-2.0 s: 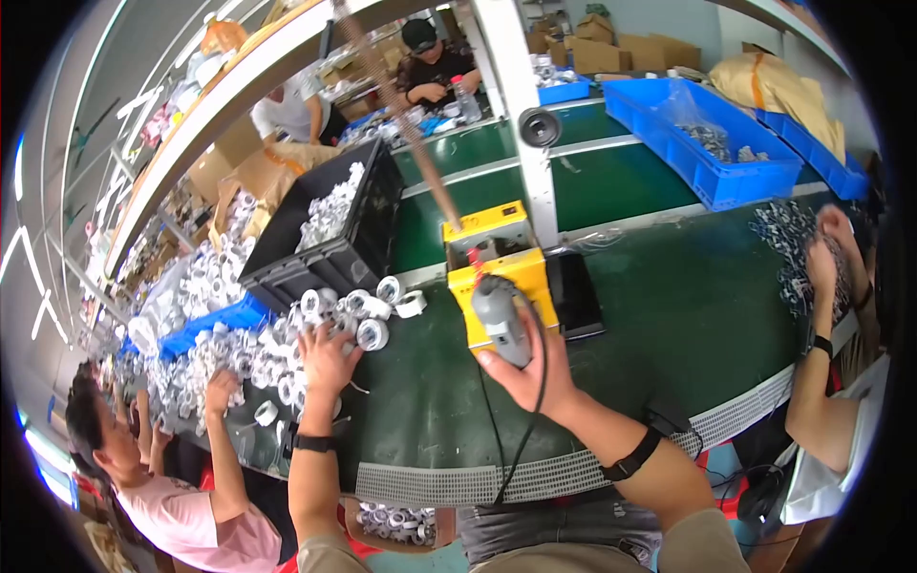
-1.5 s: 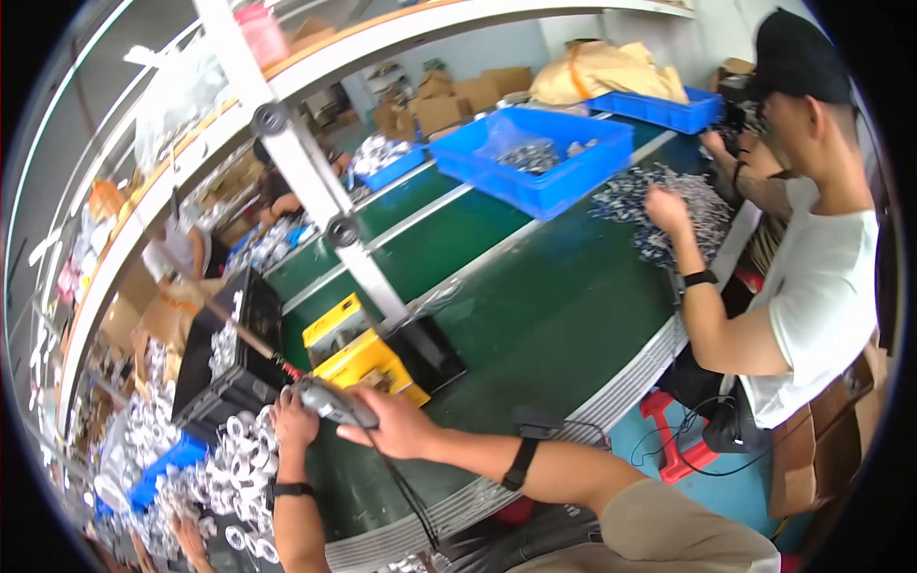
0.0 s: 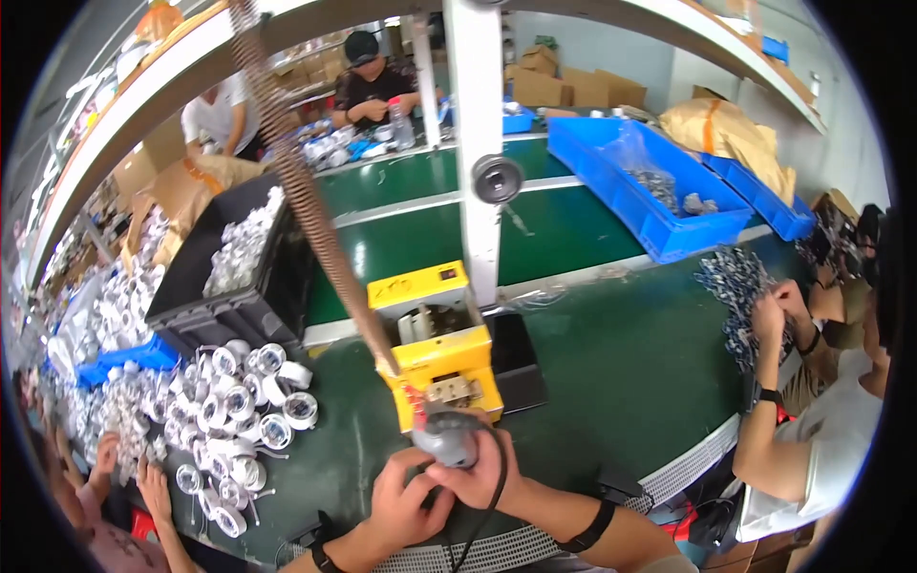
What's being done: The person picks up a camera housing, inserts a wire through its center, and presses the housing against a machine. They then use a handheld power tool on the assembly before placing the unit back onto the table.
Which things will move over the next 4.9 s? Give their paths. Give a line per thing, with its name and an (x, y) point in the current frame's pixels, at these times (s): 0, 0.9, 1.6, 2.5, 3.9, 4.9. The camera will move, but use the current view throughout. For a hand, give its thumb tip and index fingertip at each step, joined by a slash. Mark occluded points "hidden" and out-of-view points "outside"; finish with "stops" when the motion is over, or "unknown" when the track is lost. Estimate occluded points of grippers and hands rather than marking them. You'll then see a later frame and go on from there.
gray electric screwdriver: (449, 438) (444, 407) (405, 415) (346, 389) stops
white round camera housing with wire: hidden hidden (685, 311) (579, 410) (438, 484) (438, 465)
left hand: (450, 486)/(443, 471) (449, 465)/(438, 448) (432, 468)/(431, 454) (485, 490)/(491, 457) (413, 439)/(463, 456) (412, 445)/(443, 422)
right hand: (426, 466)/(441, 422) (420, 445)/(445, 387) (406, 455)/(425, 397) (561, 417)/(569, 387) (479, 479)/(481, 475) (475, 454)/(472, 444)

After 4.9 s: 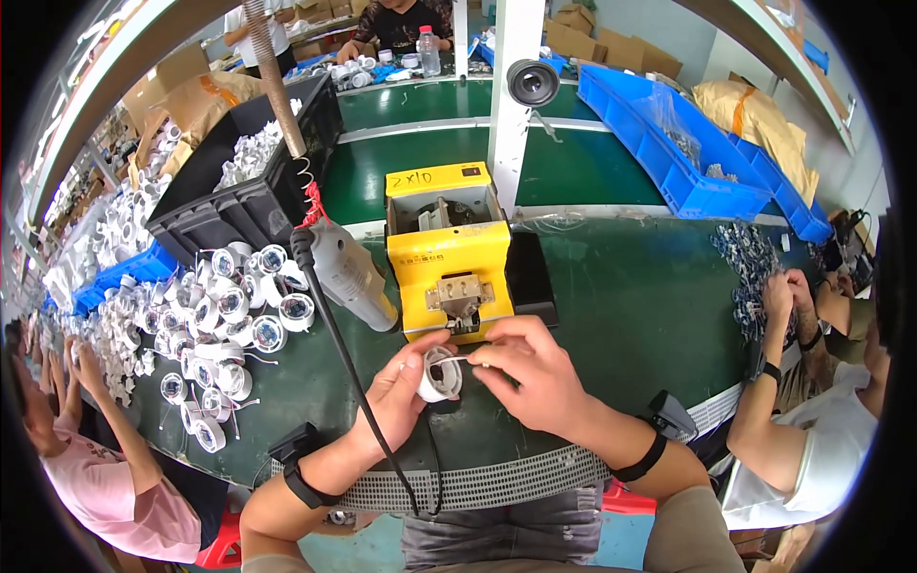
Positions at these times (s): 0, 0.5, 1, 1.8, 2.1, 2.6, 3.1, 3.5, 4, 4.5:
gray electric screwdriver: (348, 275) (348, 275) (348, 275) (415, 233) (531, 208) (510, 211) (502, 315) (482, 319) (536, 327) (434, 282)
white round camera housing with wire: (440, 375) (443, 373) (455, 388) (458, 387) (463, 378) (459, 380) (457, 379) (456, 380) (425, 385) hidden
left hand: (411, 353)/(447, 335) (430, 373)/(448, 330) (444, 387)/(454, 328) (464, 381)/(474, 362) (467, 377)/(477, 357) (459, 374)/(472, 357) (457, 372)/(470, 358) (456, 372)/(470, 359) (416, 370)/(429, 346) (393, 380)/(377, 339)
right hand: (478, 371)/(478, 358) (477, 381)/(469, 365) (468, 384)/(476, 345) (367, 302)/(399, 228) (501, 211)/(521, 168) (476, 231)/(491, 196) (475, 330)/(491, 277) (463, 337)/(479, 288) (475, 339)/(492, 290) (415, 324)/(432, 281)

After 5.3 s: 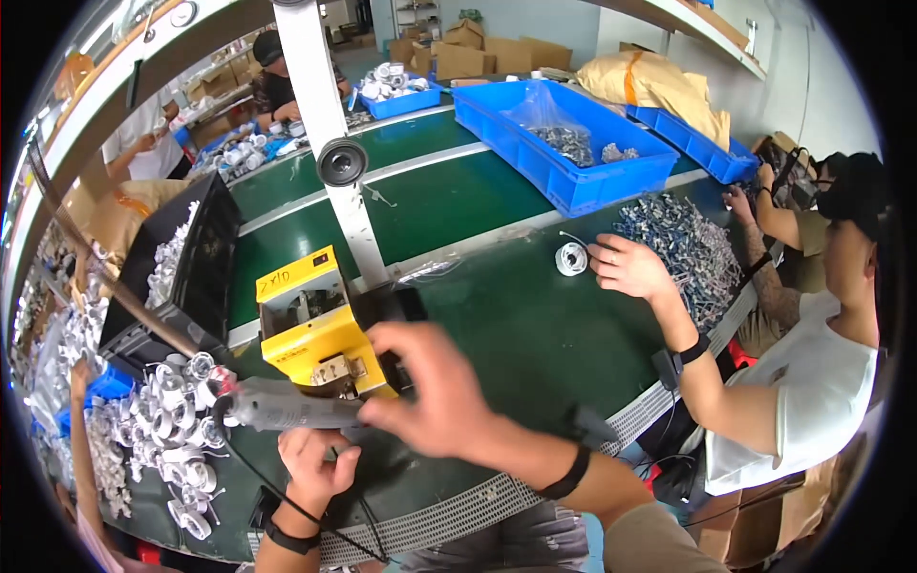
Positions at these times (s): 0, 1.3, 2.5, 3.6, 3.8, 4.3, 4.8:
gray electric screwdriver: (294, 407) (230, 394) (230, 394) (230, 394) (230, 394) (230, 394) (327, 310)
white round camera housing with wire: (572, 259) (329, 437) (326, 450) (345, 461) (356, 453) (357, 463) (368, 440)
left hand: (352, 440)/(332, 446) (368, 451)/(357, 407) (324, 414)/(363, 403) (365, 449)/(371, 397) (392, 452)/(385, 402) (380, 430)/(384, 402) (391, 430)/(391, 412)
right hand: (371, 389)/(388, 332) (400, 431)/(387, 424) (398, 445)/(385, 429) (391, 446)/(389, 428) (393, 438)/(387, 417) (301, 419)/(285, 364) (320, 324)/(329, 272)

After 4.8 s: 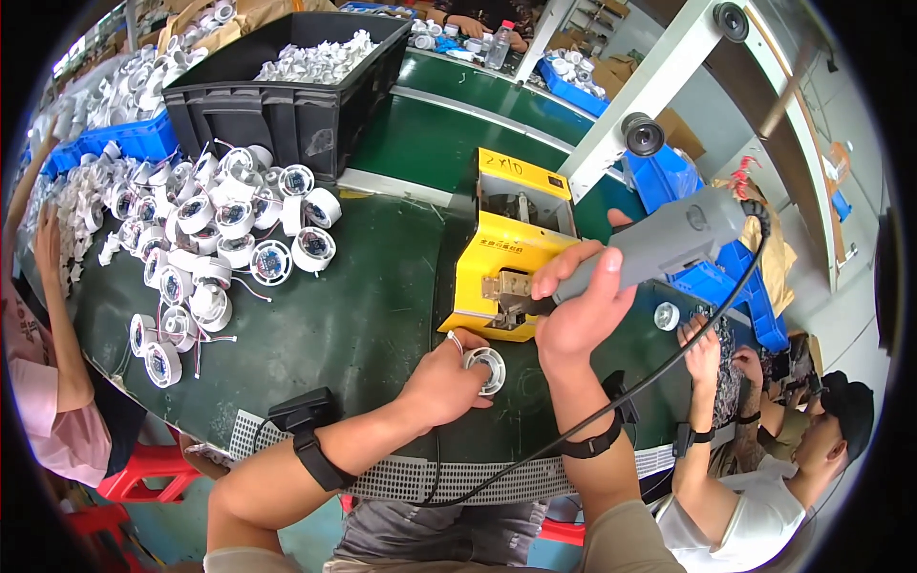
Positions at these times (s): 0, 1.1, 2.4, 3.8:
gray electric screwdriver: (645, 248) (633, 313) (484, 242) (484, 242)
white round camera housing with wire: (666, 315) (666, 315) (651, 335) (501, 366)
left hand: (485, 369)/(484, 352) (480, 363)/(488, 350) (384, 330)/(370, 332) (473, 331)/(497, 331)
right hand: (613, 250)/(612, 209) (588, 324)/(577, 278) (634, 339)/(663, 324) (505, 386)/(512, 383)

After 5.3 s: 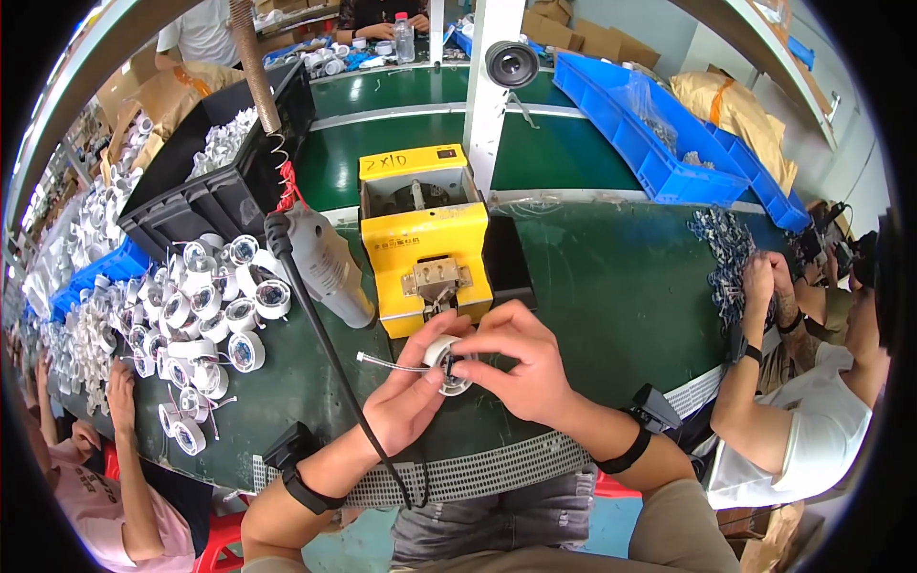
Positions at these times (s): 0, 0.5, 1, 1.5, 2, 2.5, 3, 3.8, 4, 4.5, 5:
gray electric screwdriver: (324, 264) (324, 264) (492, 208) (496, 198) (515, 249) (494, 276) (506, 294) (322, 261) stops
white round camera housing with wire: hidden hidden (597, 255) (597, 255) (597, 255) (597, 255) (586, 270) (574, 286) (452, 375) (434, 370) (424, 366)
left hand: (440, 372)/(449, 313) (445, 357)/(450, 323) (445, 356)/(455, 334) (446, 357)/(453, 338) (442, 352)/(452, 335) (441, 352)/(453, 337) (429, 361)/(444, 347) (430, 422)/(436, 396) (440, 389)/(460, 349) (445, 413)/(448, 347) (403, 334)/(438, 336)
right hand: (465, 364)/(463, 336) (443, 336)/(445, 288) (426, 250)/(464, 167) (453, 211)/(475, 180) (472, 265)/(488, 222) (453, 298)/(467, 254) (459, 334)/(467, 274) (549, 301)/(573, 259) (442, 399)/(443, 327) (474, 348)/(457, 349) (463, 372)/(470, 367)

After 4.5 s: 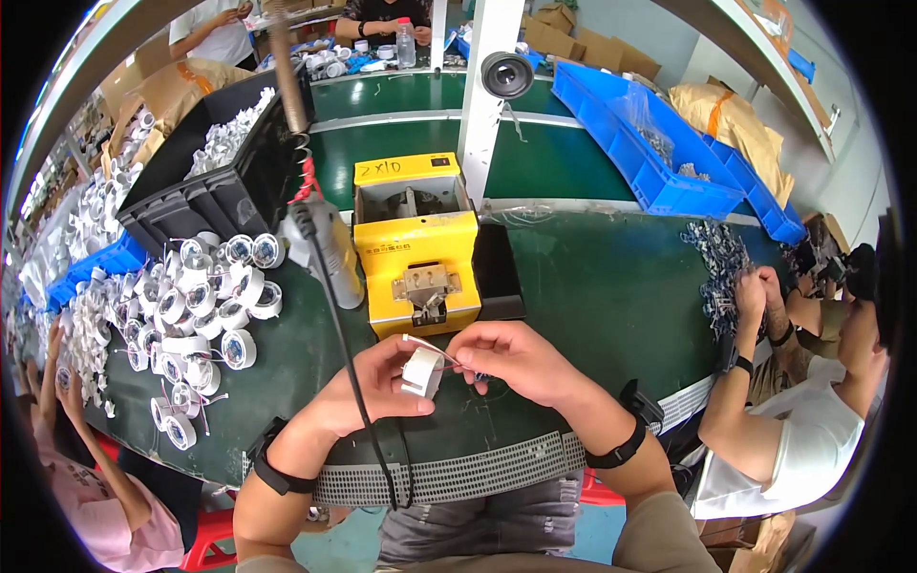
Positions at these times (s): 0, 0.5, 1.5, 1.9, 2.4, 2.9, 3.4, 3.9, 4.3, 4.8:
gray electric screwdriver: (327, 251) (327, 251) (327, 251) (327, 251) (327, 251) (335, 256) (529, 208) (522, 209) (519, 210) (511, 286)
white round camera housing with wire: (423, 372) (413, 368) (414, 355) (426, 367) (433, 365) (420, 388) (422, 369) stops
left hand: (433, 415)/(438, 350) (394, 337)/(428, 339) (401, 361)/(413, 312) (422, 381)/(440, 320) (442, 381)/(437, 311) (427, 361)/(436, 341) (432, 362)/(433, 349) stops
right hand: (463, 352)/(447, 353) (452, 376)/(459, 371) (460, 371)/(453, 351) (448, 378)/(447, 359) (445, 366)/(446, 338) (337, 323)/(357, 246) (464, 230)/(479, 183) (462, 229)/(472, 191) (461, 237)/(470, 200) (449, 316)/(455, 267)

